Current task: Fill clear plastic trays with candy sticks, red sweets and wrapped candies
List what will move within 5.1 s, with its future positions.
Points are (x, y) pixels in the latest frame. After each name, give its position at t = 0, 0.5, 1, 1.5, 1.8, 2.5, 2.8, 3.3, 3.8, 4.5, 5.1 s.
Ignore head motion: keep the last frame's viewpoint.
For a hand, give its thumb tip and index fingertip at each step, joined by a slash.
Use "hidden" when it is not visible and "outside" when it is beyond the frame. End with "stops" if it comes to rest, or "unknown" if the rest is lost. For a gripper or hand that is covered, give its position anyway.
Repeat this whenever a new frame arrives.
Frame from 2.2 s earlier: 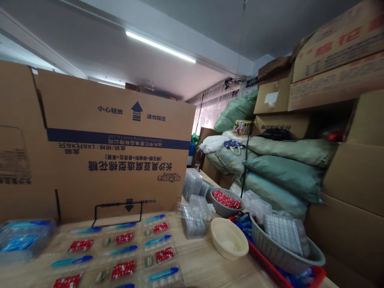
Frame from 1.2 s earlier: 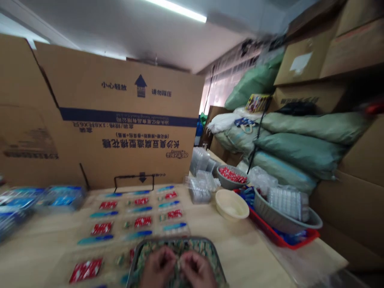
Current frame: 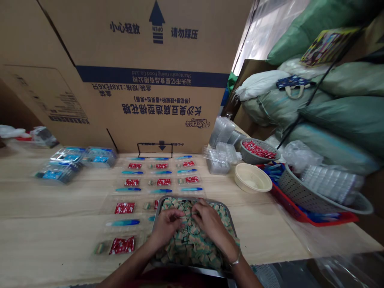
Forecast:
small stack of green-edged wrapped candies: (182, 218) (187, 217) (182, 219) (186, 214) (187, 217) (185, 214) (182, 215) (142, 220) (98, 213) (103, 211) (108, 209)
left hand: (187, 220)/(185, 217) (189, 221)/(189, 217) (185, 222)/(183, 217) (188, 219)/(187, 215) (188, 221)/(187, 219) (185, 218)/(181, 214) (184, 220)/(182, 212) (149, 225)/(149, 216) (97, 214)/(99, 210) (102, 211)/(105, 213) (166, 207)/(169, 208)
right hand: (197, 214)/(193, 215) (188, 218)/(188, 222) (197, 210)/(193, 212) (192, 216)/(188, 219) (190, 221)/(188, 223) (188, 214)/(187, 215) (184, 216)/(183, 218) (152, 223)/(146, 225) (109, 209)/(104, 211) (133, 206)/(130, 208) (187, 208)/(186, 210)

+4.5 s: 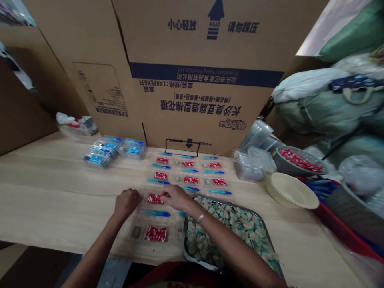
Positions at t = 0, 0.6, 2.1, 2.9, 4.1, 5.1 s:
small stack of green-edged wrapped candies: hidden hidden (222, 211) (206, 207) (213, 206) (164, 199)
left hand: (137, 197)/(139, 200) (197, 205)/(199, 206) (215, 215)/(210, 209) (202, 215)/(202, 209) (205, 213)/(202, 207) (168, 204)/(163, 201)
right hand: (167, 198)/(164, 199) (221, 210)/(220, 212) (214, 213)/(217, 215) (211, 204)/(207, 203) (212, 209)/(211, 210) (169, 204)/(167, 204)

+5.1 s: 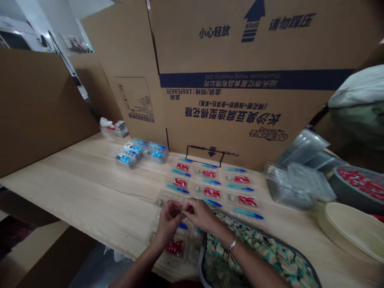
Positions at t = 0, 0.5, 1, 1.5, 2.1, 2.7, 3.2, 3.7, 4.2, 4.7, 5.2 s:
small stack of green-edged wrapped candies: (182, 210) (168, 178) stops
small stack of green-edged wrapped candies: hidden hidden hidden hidden hidden (244, 253) (238, 248) (242, 249) (233, 243) (241, 242) (240, 237)
left hand: (185, 215)/(180, 209) (164, 178)/(167, 176) (166, 180)/(167, 178) (169, 178)/(169, 180) (224, 235)/(224, 236) (247, 251)/(245, 249) (242, 246)/(235, 241) (249, 256)/(247, 256) (236, 251)/(233, 243) (242, 247)/(237, 239) (242, 243)/(236, 233)
right hand: (186, 214)/(184, 214) (168, 175)/(170, 176) (171, 177)/(169, 178) (217, 193)/(214, 195) (242, 243)/(238, 247) (248, 254)/(246, 256) (246, 257)/(243, 258) (245, 255)/(243, 258) (245, 247)/(239, 244) (243, 245)/(247, 249) (240, 239)/(242, 247)

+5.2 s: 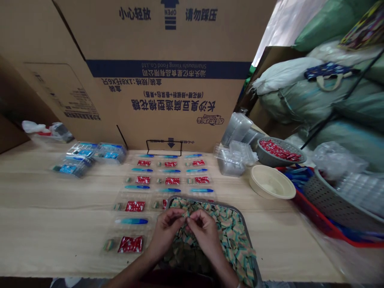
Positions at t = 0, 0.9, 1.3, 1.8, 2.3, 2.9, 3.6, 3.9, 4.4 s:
metal tray of wrapped candies: (209, 239) (209, 239) (209, 239) (209, 239) (209, 239) (209, 239) (205, 233) (203, 230) (200, 226)
small stack of green-edged wrapped candies: (186, 216) (179, 217) (180, 217) (165, 210) (143, 204) (149, 172) (135, 165) stops
left hand: (186, 221)/(184, 214) (180, 220)/(179, 216) (182, 219)/(182, 216) (167, 213)/(168, 209) (143, 207)/(143, 201) (133, 175)/(131, 166) (135, 175)/(132, 166) (135, 175)/(132, 166) (132, 172)/(131, 166)
right hand: (185, 218)/(189, 223) (191, 212)/(186, 215) (183, 216)/(181, 221) (170, 211)/(166, 214) (146, 206)/(142, 205) (148, 174)/(146, 174) (134, 163)/(136, 165) (134, 163)/(135, 165) (174, 204)/(173, 194)

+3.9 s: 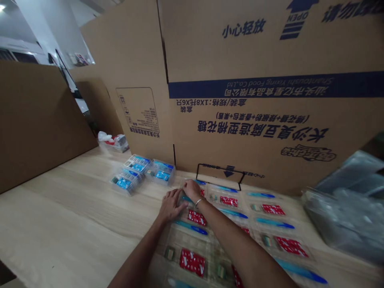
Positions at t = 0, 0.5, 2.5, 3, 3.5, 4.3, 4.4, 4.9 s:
left hand: (187, 203)/(182, 190) (185, 200)/(181, 189) outside outside outside outside outside outside
right hand: (183, 185)/(184, 188) outside/(259, 266) unknown

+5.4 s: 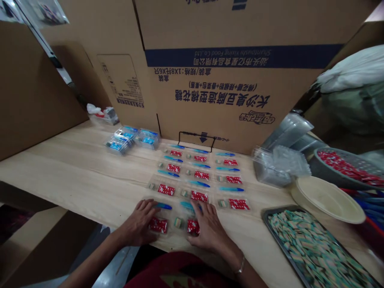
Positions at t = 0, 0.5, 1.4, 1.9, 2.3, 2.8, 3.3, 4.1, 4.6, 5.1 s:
clear plastic candy tray: (155, 220) (150, 210) (163, 198) (164, 198) (164, 201) (164, 201) (164, 201) hidden hidden hidden
clear plastic candy tray: (189, 222) (191, 224) (199, 230) (203, 234) (203, 234) hidden hidden hidden hidden hidden
clear plastic candy tray: (234, 200) (234, 200) (234, 200) (231, 206) (232, 208) (196, 227) (198, 230) (201, 228) (205, 227) (205, 227)
clear plastic candy tray: (196, 193) (196, 193) (196, 193) (196, 193) (196, 193) (201, 192) (203, 191) (164, 203) (162, 208) (161, 207)
left hand: (151, 235)/(161, 212) (150, 222)/(158, 201) (160, 214)/(173, 186) (161, 214)/(174, 186) (180, 201)/(189, 183) (192, 204)/(198, 183) (196, 202)/(203, 178) (154, 217)/(170, 188) (155, 225)/(167, 189) (186, 191)/(188, 178)
right hand: (192, 240)/(190, 201) (195, 249)/(192, 206) (198, 258)/(199, 210) (234, 216)/(231, 199) (236, 220)/(232, 190) (198, 254)/(200, 208) (199, 253)/(201, 210) (203, 254)/(203, 207) (200, 190)/(196, 184) (193, 182)/(189, 179)

